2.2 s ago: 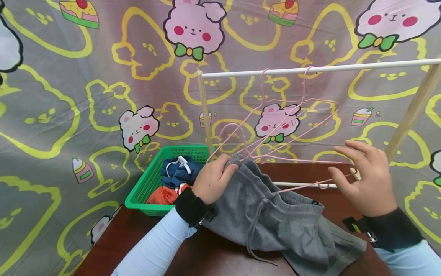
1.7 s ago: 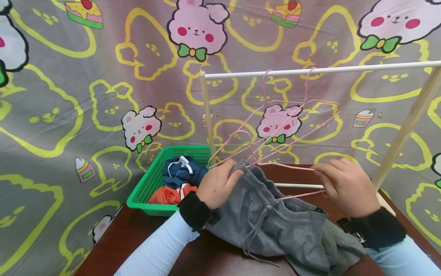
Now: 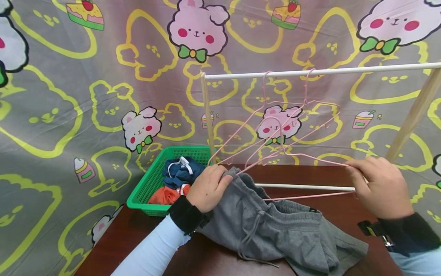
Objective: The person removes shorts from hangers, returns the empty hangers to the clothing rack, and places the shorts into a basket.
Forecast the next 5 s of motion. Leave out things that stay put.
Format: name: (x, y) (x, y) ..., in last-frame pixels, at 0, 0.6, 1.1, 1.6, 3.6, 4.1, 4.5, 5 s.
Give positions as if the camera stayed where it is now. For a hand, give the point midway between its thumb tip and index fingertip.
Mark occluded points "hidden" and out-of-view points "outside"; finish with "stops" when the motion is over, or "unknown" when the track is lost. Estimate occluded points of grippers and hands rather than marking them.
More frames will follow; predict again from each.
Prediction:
pink wire hanger: (287, 173) (296, 173) (303, 170) (309, 169) hidden hidden hidden (371, 125)
right hand: (348, 167) (362, 164) (374, 164) (380, 168) unknown

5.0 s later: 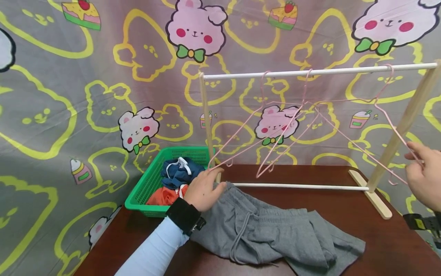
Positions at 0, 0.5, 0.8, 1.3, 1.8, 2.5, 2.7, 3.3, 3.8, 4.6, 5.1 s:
left hand: (225, 177) (223, 177) (220, 177) (207, 179) (184, 183) (159, 185) (157, 185) stops
right hand: (417, 152) (404, 167) (389, 178) (374, 184) (369, 185) (365, 184) (364, 186) (363, 187) (359, 192) (290, 207) (255, 227)

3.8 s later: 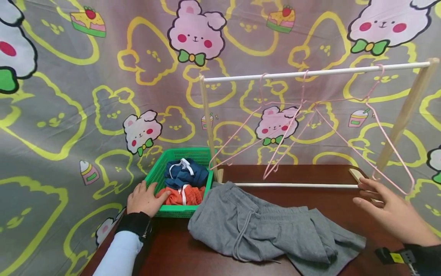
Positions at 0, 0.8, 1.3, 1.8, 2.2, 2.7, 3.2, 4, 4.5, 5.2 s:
gray drawstring shorts: (274, 228) (274, 228) (274, 228) (262, 227) (263, 228) (261, 222) (250, 223) (202, 211) (183, 188) (166, 148)
right hand: (357, 188) (290, 204) (256, 224) (255, 226) (259, 215) (267, 200) (257, 198) (214, 181) (197, 155) (185, 117)

